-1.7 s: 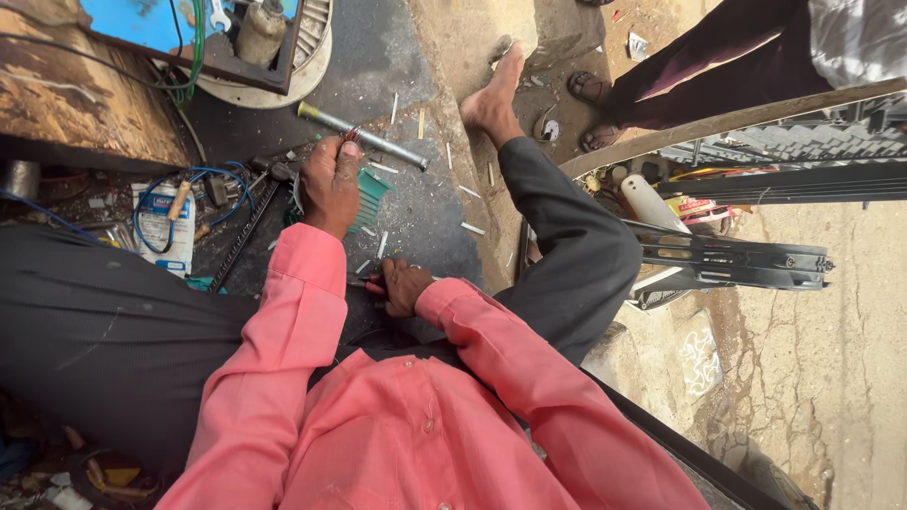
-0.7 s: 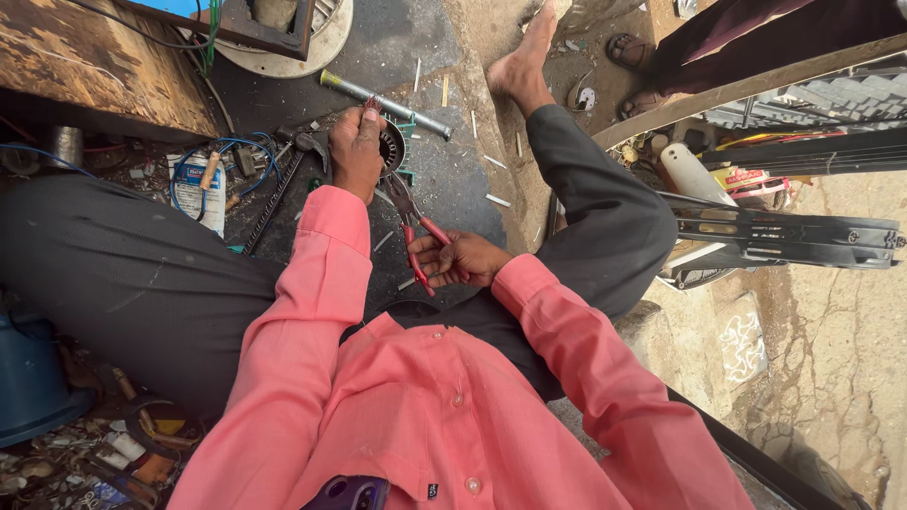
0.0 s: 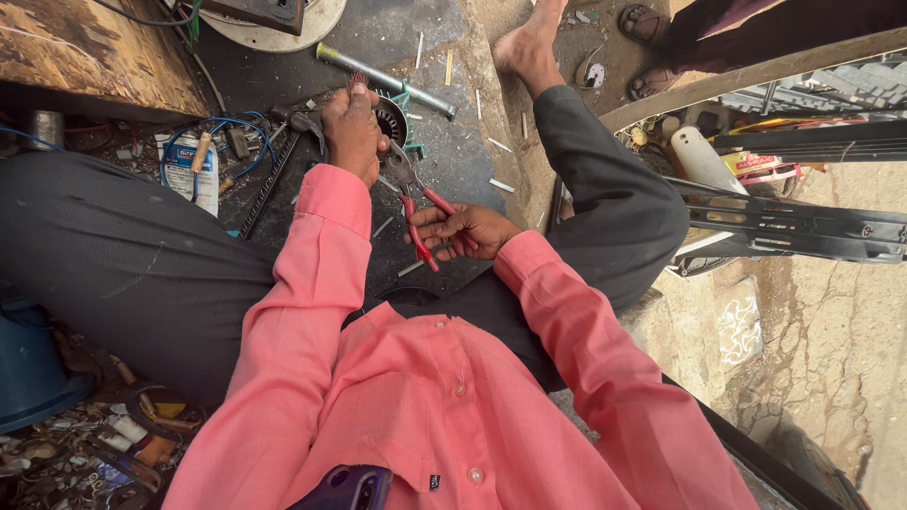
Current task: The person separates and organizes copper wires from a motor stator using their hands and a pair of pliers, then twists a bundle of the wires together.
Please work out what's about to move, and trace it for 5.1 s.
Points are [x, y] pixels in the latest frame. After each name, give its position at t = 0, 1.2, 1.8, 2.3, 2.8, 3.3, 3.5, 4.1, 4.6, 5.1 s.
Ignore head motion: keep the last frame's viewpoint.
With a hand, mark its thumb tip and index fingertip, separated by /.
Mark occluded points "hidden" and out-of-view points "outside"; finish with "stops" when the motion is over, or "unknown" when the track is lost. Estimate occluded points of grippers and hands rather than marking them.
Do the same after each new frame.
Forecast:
red-handled pliers: [414, 197] [418, 204] [412, 194] [414, 199] [413, 192] [413, 189] [412, 194] [421, 191] [424, 240] [401, 263]
copper wire bundle: hidden hidden hidden hidden hidden hidden hidden hidden [356, 179] [379, 200]
motor stator in green housing: [383, 125] [382, 131] [383, 128] [383, 125] [383, 129] [386, 126] [386, 131] [385, 134] [375, 154] [375, 154]
left hand: [358, 87]/[374, 101] [404, 106]/[376, 90] [376, 74]/[361, 94] [375, 71]/[358, 93] [374, 74]/[358, 96] [374, 69]/[364, 94] [373, 69]/[365, 95] [359, 73]/[352, 86] [303, 98]/[318, 109] [292, 127]/[328, 151]
right hand: [438, 234]/[412, 223] [419, 230]/[427, 237] [414, 215]/[418, 204] [435, 237]/[421, 230] [433, 203]/[413, 226] [414, 219]/[418, 213] [431, 204]/[426, 187] [433, 200]/[434, 189] [458, 265]/[436, 255] [410, 227]/[382, 203]

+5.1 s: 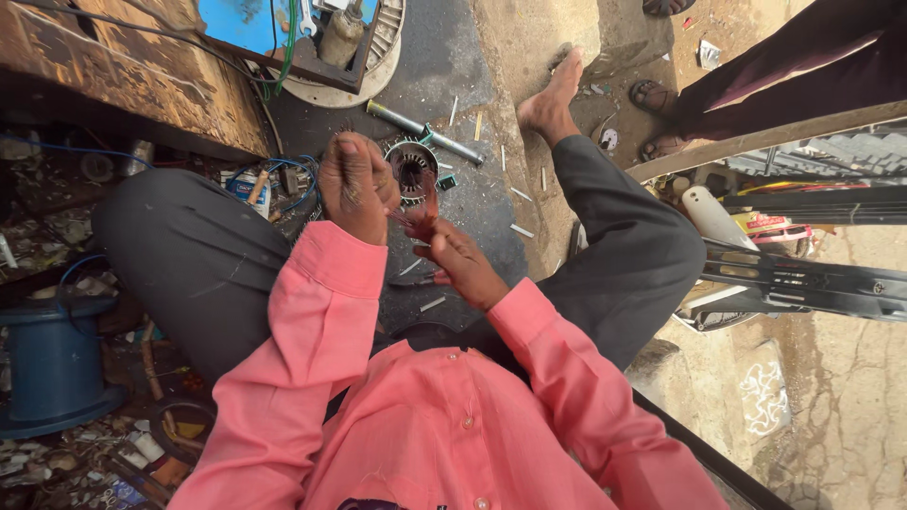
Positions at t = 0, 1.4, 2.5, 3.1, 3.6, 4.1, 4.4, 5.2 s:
copper wire bundle: [414, 215] [436, 150] [455, 96] [460, 105] [460, 104] [453, 113] [463, 105] [457, 107]
left hand: [348, 144]/[375, 168] [439, 91]/[431, 113] [401, 78]/[407, 75] [396, 78]/[402, 54] [410, 77]/[415, 74] [423, 78]/[426, 73] [415, 75]/[418, 76] [412, 65]/[420, 61]
right hand: [439, 242]/[414, 222] [451, 131]/[436, 156] [470, 106]/[455, 123] [463, 113]/[448, 121] [469, 120]/[451, 118] [453, 134]/[444, 132] [466, 121]/[452, 117] [462, 124]/[447, 117]

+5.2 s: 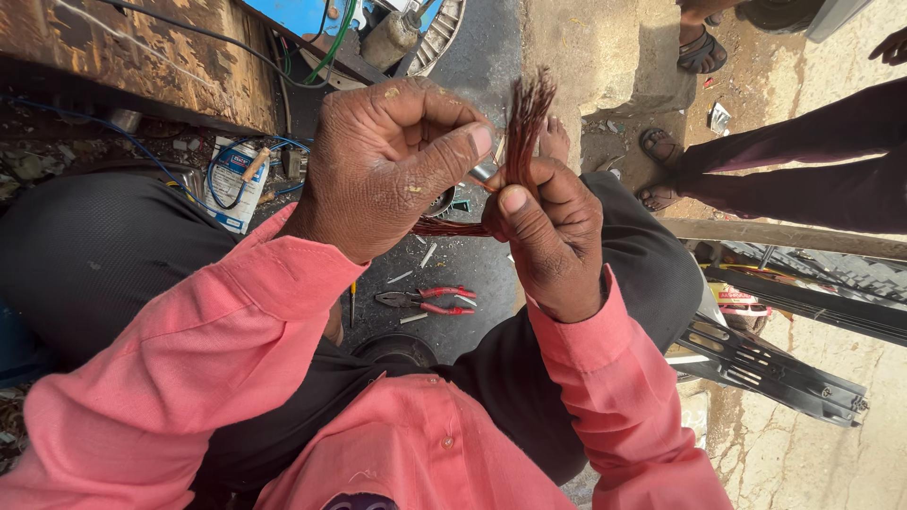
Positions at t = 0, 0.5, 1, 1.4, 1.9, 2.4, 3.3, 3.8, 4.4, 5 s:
copper wire bundle: [514, 181] [526, 169] [523, 173] [533, 167] [519, 176] [532, 173] [530, 173] [519, 177] [516, 178] [522, 173]
left hand: [483, 136]/[489, 128] [475, 133]/[474, 125] [480, 140]/[479, 128] [472, 147]/[469, 138] [474, 151]/[482, 127] [479, 168]/[478, 138] [484, 155]/[484, 146] [491, 136]/[493, 127] [493, 154]/[491, 147] [500, 156]/[499, 137]
right hand: [513, 195]/[497, 180] [527, 180]/[510, 174] [520, 185]/[506, 179] [533, 177]/[515, 171] [519, 191]/[502, 173] [534, 181]/[514, 184] [535, 183]/[515, 180] [520, 191]/[503, 182] [514, 192]/[496, 174] [521, 184]/[503, 168]

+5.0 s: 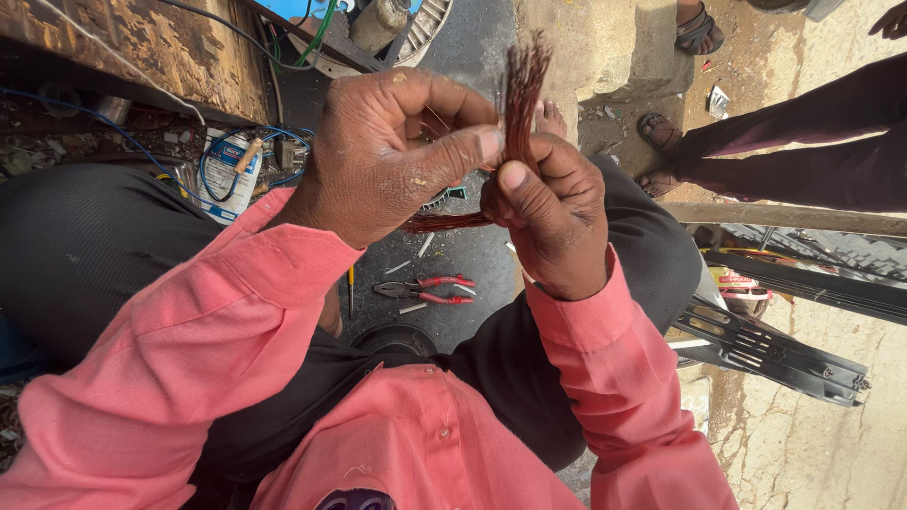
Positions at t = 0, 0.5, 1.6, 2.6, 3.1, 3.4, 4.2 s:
copper wire bundle: [516, 160] [528, 154] [519, 158] [498, 167] [517, 157] [528, 155] [517, 160]
left hand: [492, 142]/[491, 122] [484, 136]/[478, 132] [483, 158]/[480, 135] [485, 135]/[479, 127] [476, 128]/[476, 123] stops
right hand: [515, 172]/[496, 155] [529, 162]/[511, 160] [513, 169]/[498, 161] [497, 186]/[479, 169] [515, 169]/[498, 149] [525, 167]/[513, 146] [511, 172]/[501, 155]

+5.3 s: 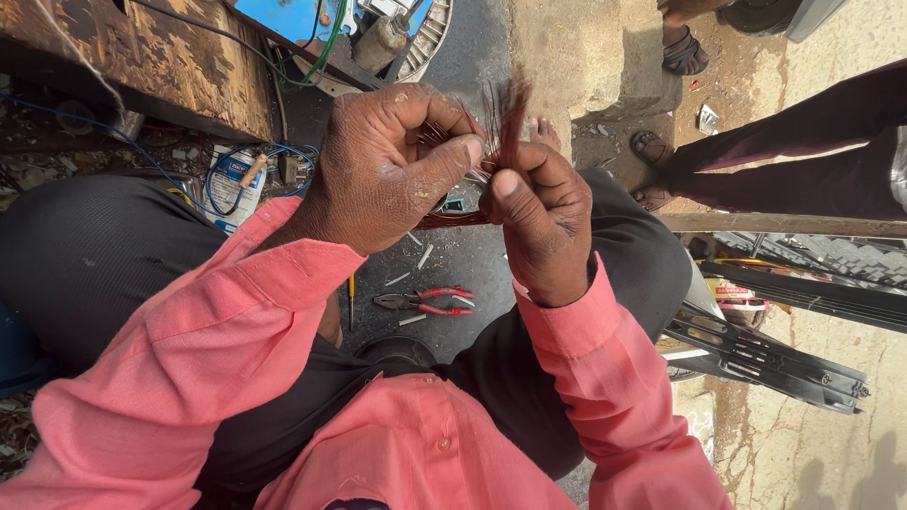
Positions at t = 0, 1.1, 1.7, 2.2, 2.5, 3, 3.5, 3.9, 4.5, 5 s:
copper wire bundle: [506, 166] [522, 156] [518, 158] [516, 158] [506, 164] [515, 160] [496, 167] [514, 155] [490, 168] [517, 153]
left hand: [475, 146]/[473, 141] [454, 163]/[457, 163] [465, 163]/[463, 157] [472, 148]/[468, 140] [484, 151]/[483, 133] [453, 172]/[450, 170] [470, 132]/[471, 122] [466, 139]/[465, 135] [486, 141]/[471, 132] [472, 144]/[471, 143]
right hand: [506, 180]/[491, 160] [523, 165]/[511, 150] [514, 165]/[501, 159] [515, 167]/[502, 160] [502, 173]/[491, 161] [512, 170]/[501, 160] [490, 176]/[476, 166] [514, 163]/[499, 154] [485, 179]/[473, 164] [519, 161]/[503, 152]

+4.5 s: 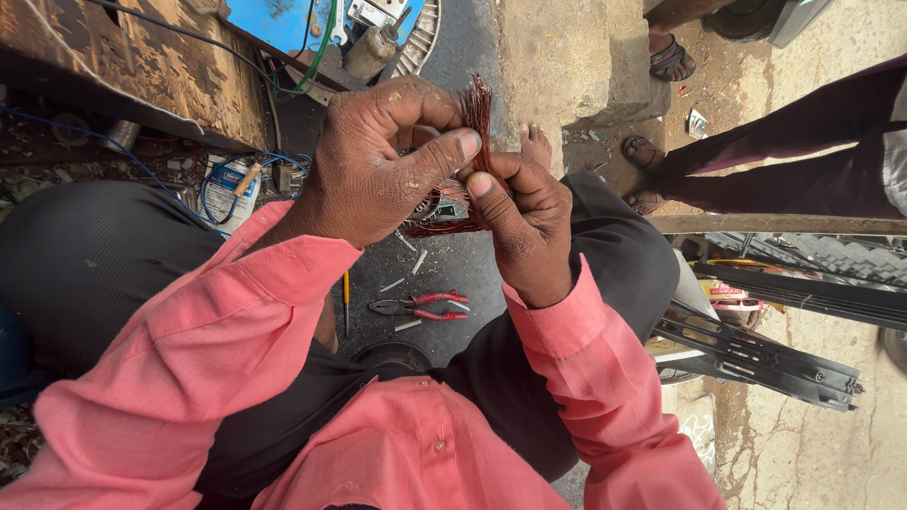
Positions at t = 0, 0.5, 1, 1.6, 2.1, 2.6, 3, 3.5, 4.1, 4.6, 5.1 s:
copper wire bundle: [480, 167] [507, 152] [512, 150] [505, 153] [482, 164] [499, 154] [487, 162] [498, 155] [485, 163] [503, 153] [495, 156]
left hand: [476, 141]/[461, 132] [463, 144]/[462, 143] [461, 149]/[461, 138] [467, 150]/[466, 139] [469, 134]/[464, 127] [446, 152]/[442, 150] [464, 133]/[458, 126] [444, 155]/[449, 139] [465, 134]/[461, 127] [455, 134]/[456, 126] [464, 134]/[463, 117]
right hand: [476, 178]/[465, 164] [509, 160]/[494, 152] [512, 157]/[498, 149] [507, 162]/[494, 154] [480, 174]/[467, 168] [501, 161]/[487, 158] [485, 172]/[475, 169] [500, 164]/[485, 158] [485, 173]/[472, 172] [509, 162]/[493, 154] [497, 166]/[488, 149]

